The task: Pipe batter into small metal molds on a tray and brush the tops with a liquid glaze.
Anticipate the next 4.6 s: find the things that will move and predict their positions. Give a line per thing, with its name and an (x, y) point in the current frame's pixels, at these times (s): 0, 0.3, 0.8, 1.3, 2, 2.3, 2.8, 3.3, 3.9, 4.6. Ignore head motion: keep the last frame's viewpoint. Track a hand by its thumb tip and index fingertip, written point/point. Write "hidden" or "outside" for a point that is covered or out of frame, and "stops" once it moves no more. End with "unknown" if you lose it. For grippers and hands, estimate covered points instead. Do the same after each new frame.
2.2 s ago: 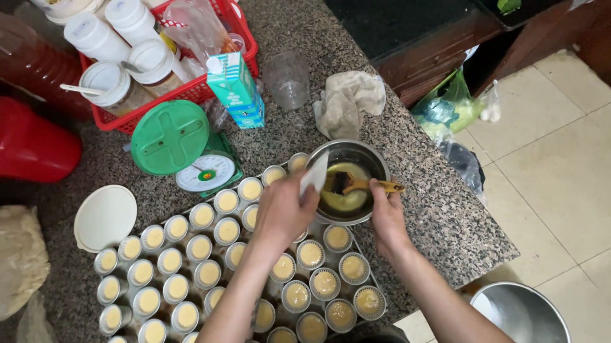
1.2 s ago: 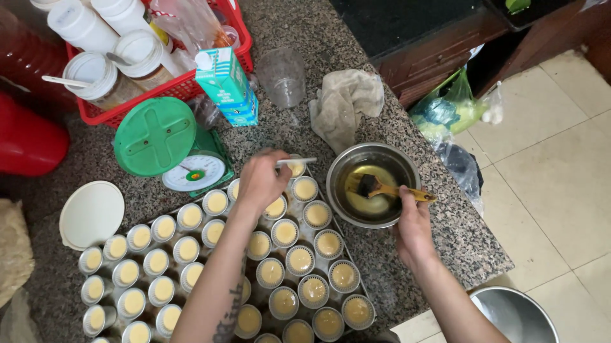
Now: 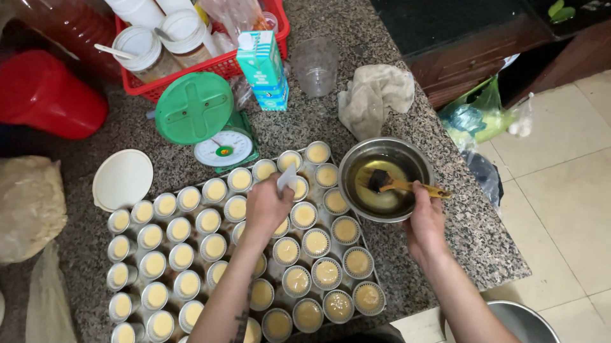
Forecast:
steel bowl of glaze: (386, 179) (387, 181) (391, 183) (416, 189) (416, 204) (391, 224) (370, 251) (404, 244) (441, 243) (452, 241)
white plastic scraper: (287, 178) (296, 190) (298, 211) (329, 191) (361, 192) (369, 210) (336, 262) (305, 253) (330, 251) (353, 258)
wooden-handled pastry brush: (407, 186) (408, 188) (411, 189) (437, 198) (439, 212) (412, 232) (393, 257) (430, 251) (467, 251) (480, 252)
left hand: (288, 191)/(286, 186) (284, 196)/(288, 193) (291, 224)/(294, 216) (332, 204)/(328, 199) (357, 210)/(357, 194) (368, 229)/(363, 216) (335, 285)/(331, 267) (306, 270)/(301, 261) (330, 260)/(334, 250) (358, 276)/(350, 269)
right hand: (415, 181)/(420, 187) (417, 182)/(421, 189) (424, 186)/(425, 191) (452, 196)/(450, 201) (455, 213)/(452, 216) (419, 230)/(426, 230) (404, 257)/(421, 248) (440, 251)/(439, 249) (484, 251)/(480, 248) (498, 250)/(489, 249)

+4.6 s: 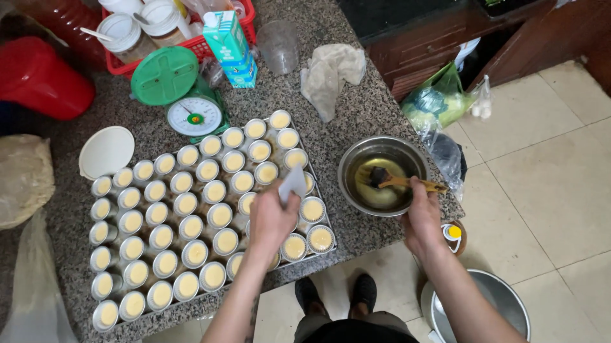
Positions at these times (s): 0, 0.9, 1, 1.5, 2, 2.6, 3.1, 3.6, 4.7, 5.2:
steel bowl of glaze: (383, 175) (369, 181) (368, 183) (367, 186) (373, 188) (398, 191) (391, 185) (336, 164) (129, 155) (137, 106)
white plastic scraper: (292, 184) (280, 221) (283, 222) (271, 229) (290, 256) (319, 238) (270, 218) (143, 225) (89, 167) (122, 115)
wooden-handled pastry brush: (405, 182) (389, 187) (389, 188) (390, 190) (395, 193) (421, 197) (414, 189) (356, 165) (137, 148) (145, 98)
left hand: (295, 196)/(292, 195) (273, 229)/(278, 223) (276, 231)/(280, 224) (274, 245)/(272, 231) (285, 263)/(290, 256) (316, 252)/(317, 239) (273, 230)/(263, 224) (125, 233)/(131, 226) (77, 171)/(81, 166) (114, 116)/(116, 115)
right hand: (415, 174)/(416, 182) (397, 178)/(400, 186) (397, 179)/(400, 186) (397, 184)/(401, 189) (404, 187)/(407, 190) (432, 187)/(431, 194) (424, 180)/(426, 187) (364, 155)/(372, 158) (126, 140)/(157, 142) (135, 104)/(160, 99)

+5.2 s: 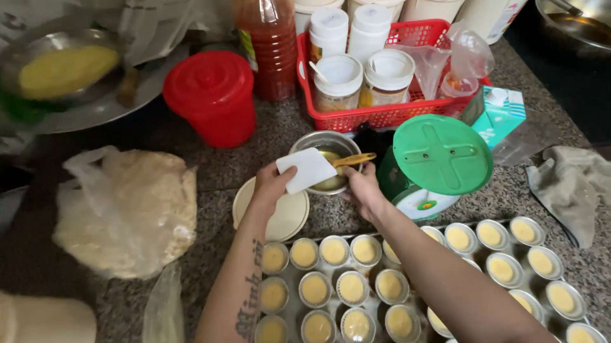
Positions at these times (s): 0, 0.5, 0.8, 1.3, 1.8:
white plastic scraper: (306, 170) (319, 160) (311, 162) stops
left hand: (298, 168)/(291, 165) (305, 154)/(286, 153) (266, 182)/(245, 175) outside outside
right hand: (341, 166)/(358, 163) (358, 175)/(368, 170) (391, 220)/(379, 211) outside unknown

